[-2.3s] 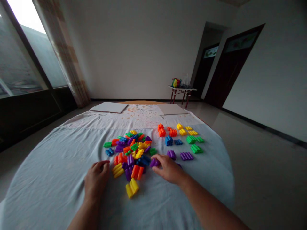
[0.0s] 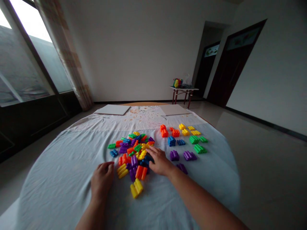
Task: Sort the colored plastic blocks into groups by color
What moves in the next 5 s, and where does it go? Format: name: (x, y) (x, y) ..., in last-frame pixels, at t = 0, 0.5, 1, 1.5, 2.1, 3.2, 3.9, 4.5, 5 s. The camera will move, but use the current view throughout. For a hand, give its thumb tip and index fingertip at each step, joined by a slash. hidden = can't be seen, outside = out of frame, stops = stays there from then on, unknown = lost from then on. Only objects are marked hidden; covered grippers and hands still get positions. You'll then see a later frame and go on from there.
purple block: (134, 161) (134, 161) (126, 170) (160, 174) (166, 170) (189, 154) stops
orange block: (141, 172) (145, 182) (145, 181) (146, 180) (146, 180) (146, 180) (153, 173) (155, 179) (157, 180)
right hand: (151, 163)/(145, 150) (146, 168)/(139, 160) (128, 172)/(126, 169) (161, 178)/(159, 175) (170, 174)/(163, 164) (188, 155)/(181, 149) (158, 180)/(149, 172) (161, 181)/(152, 175) (161, 185)/(155, 177)

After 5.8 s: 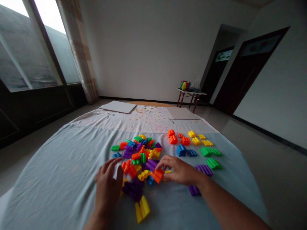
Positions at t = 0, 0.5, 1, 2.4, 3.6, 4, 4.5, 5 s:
orange block: (157, 174) (155, 189) (174, 130) stops
purple block: (152, 165) (136, 171) (131, 166) (127, 165) (157, 179) (168, 192) (198, 170) (202, 167)
left hand: (122, 167)/(123, 159) (136, 173)/(139, 167) (133, 170)/(133, 163) (130, 168)/(130, 161) (128, 168)/(126, 158) (117, 169)/(116, 161) (116, 169)/(115, 164) (116, 169)/(115, 164)
right hand: (163, 179)/(156, 172) (161, 188)/(153, 184) (177, 132)/(175, 127) (175, 132)/(174, 130) (158, 188)/(158, 183) (169, 206)/(166, 190) (199, 178)/(197, 169) (202, 171)/(201, 165)

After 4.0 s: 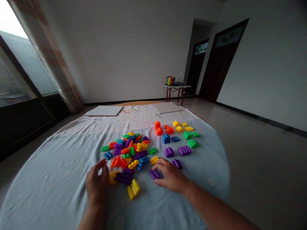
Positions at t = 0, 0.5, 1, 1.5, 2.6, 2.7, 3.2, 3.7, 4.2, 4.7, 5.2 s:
purple block: (155, 174) (178, 151) (183, 149) stops
blue block: (143, 162) (143, 162) (143, 162) (143, 162) (147, 176) (147, 176) (169, 141) (174, 138) (174, 138) (174, 137) hidden
right hand: (156, 183)/(152, 172) (177, 156)/(176, 150) (182, 151)/(181, 147) (155, 165)/(150, 158) (149, 181)/(142, 172) (149, 182)/(142, 173) (173, 146)/(167, 136) (179, 139)/(172, 134) (178, 140)/(170, 137) (177, 139)/(170, 136) (166, 142)/(160, 136)

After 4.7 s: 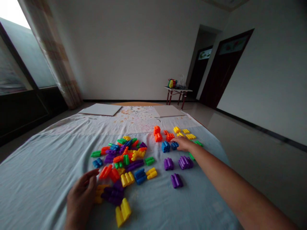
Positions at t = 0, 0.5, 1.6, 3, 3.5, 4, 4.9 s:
blue block: (141, 176) (141, 176) (145, 191) (166, 145) stops
right hand: (178, 148)/(171, 144) (166, 152)/(160, 144) (144, 199)/(141, 186) (175, 147)/(170, 146) (175, 156)/(167, 155) (172, 156)/(164, 154) (127, 212)/(127, 183)

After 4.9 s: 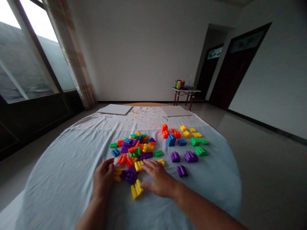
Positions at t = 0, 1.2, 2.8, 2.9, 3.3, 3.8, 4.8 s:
large yellow block: (137, 189) (156, 169) stops
left hand: (114, 164)/(115, 160) (122, 170)/(119, 167) unknown
right hand: (141, 188)/(139, 167) (150, 187)/(145, 186) (155, 185)/(149, 185) (155, 185)/(149, 185) (155, 184)/(149, 185) (155, 185)/(150, 187) (153, 160)/(155, 150)

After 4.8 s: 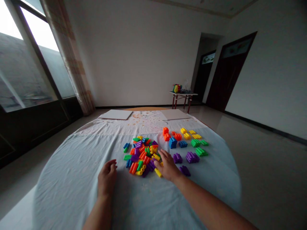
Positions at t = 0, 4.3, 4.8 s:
right hand: (157, 162)/(158, 152) (203, 153)/(197, 151) (212, 154)/(204, 148)

